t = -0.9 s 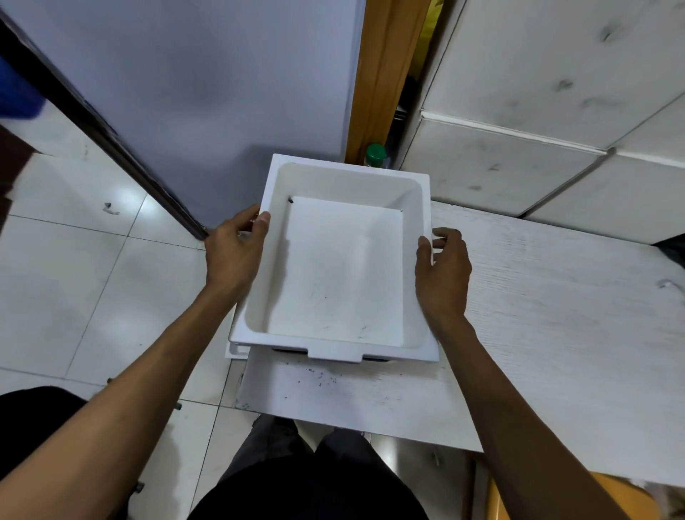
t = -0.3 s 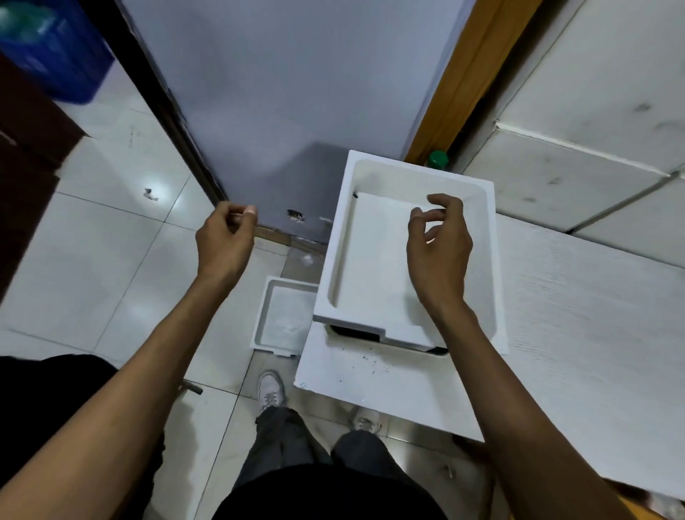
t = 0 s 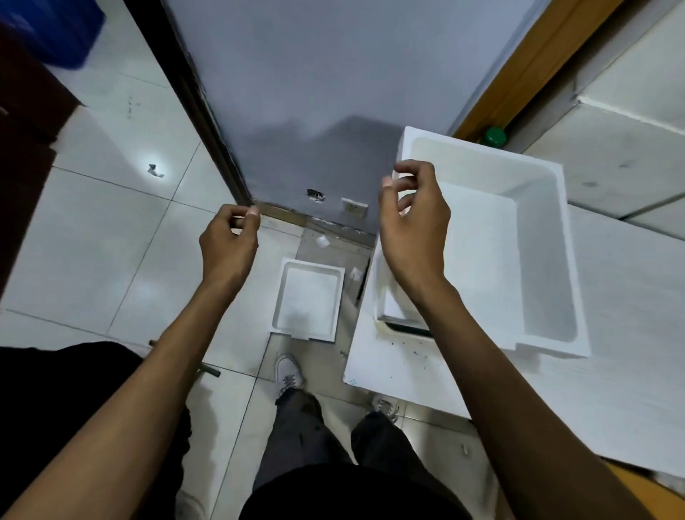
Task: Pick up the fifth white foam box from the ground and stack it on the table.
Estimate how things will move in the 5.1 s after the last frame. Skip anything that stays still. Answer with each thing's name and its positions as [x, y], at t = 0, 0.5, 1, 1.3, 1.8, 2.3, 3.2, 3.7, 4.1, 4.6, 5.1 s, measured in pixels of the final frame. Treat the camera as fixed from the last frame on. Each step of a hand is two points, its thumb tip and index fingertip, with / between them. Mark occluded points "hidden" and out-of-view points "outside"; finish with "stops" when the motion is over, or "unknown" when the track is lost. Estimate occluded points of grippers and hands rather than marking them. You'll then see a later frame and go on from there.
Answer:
white foam box: [308, 301] [308, 301] [308, 301] [308, 301] [301, 293] [293, 293] [232, 250] [189, 196] [273, 147] [545, 190] [561, 235]
left hand: [254, 206]/[255, 212] [223, 231]/[225, 245] [249, 281]/[248, 288] [265, 295]/[265, 297] [277, 294]/[273, 294] [263, 284]/[269, 299] [177, 238]/[194, 255] [96, 170]/[132, 190] [112, 87]/[162, 121] [375, 93]/[380, 153] [425, 153]/[413, 201]
right hand: [391, 177]/[398, 167] [306, 237]/[304, 233] [307, 282]/[307, 279] [322, 297]/[324, 294] [330, 302]/[341, 300] [335, 292]/[331, 298] [295, 221]/[292, 241] [294, 145]/[292, 168] [415, 78]/[403, 98] [653, 143]/[631, 151] [633, 209]/[618, 206]

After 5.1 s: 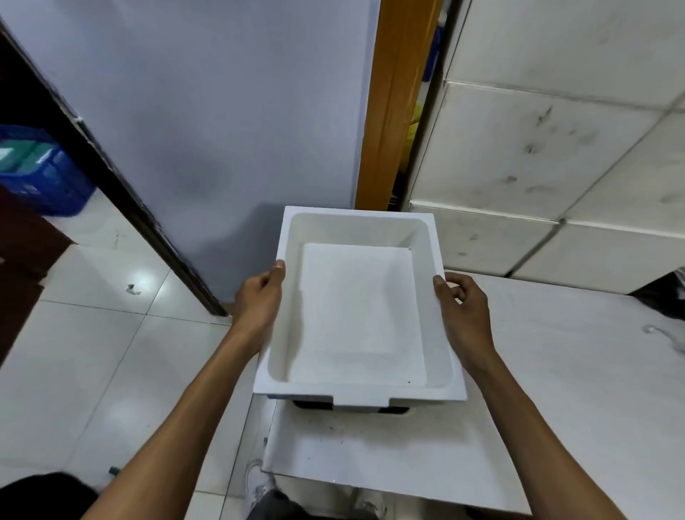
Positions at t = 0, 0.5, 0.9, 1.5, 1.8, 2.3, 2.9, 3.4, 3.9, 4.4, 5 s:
white foam box: [359, 307] [358, 312] [357, 320] [356, 321] [356, 321] [354, 323] [354, 323] [354, 323] [354, 323] [356, 311] [357, 311]
left hand: [278, 260]/[281, 294] [285, 267]/[280, 298] [281, 283]/[282, 280] [308, 295]/[282, 263] [297, 298]/[281, 263] [290, 303]/[285, 304] [291, 333]/[278, 338] [285, 335]/[269, 344] [283, 333]/[267, 343] [284, 314]/[269, 320] [280, 289]/[285, 299]
right hand: [440, 276]/[438, 275] [437, 288]/[435, 284] [432, 296]/[434, 286] [428, 300]/[429, 296] [424, 299]/[428, 305] [426, 313]/[420, 329] [417, 337]/[435, 343] [417, 343]/[433, 348] [424, 342]/[437, 347] [428, 334]/[422, 326] [428, 309]/[436, 291]

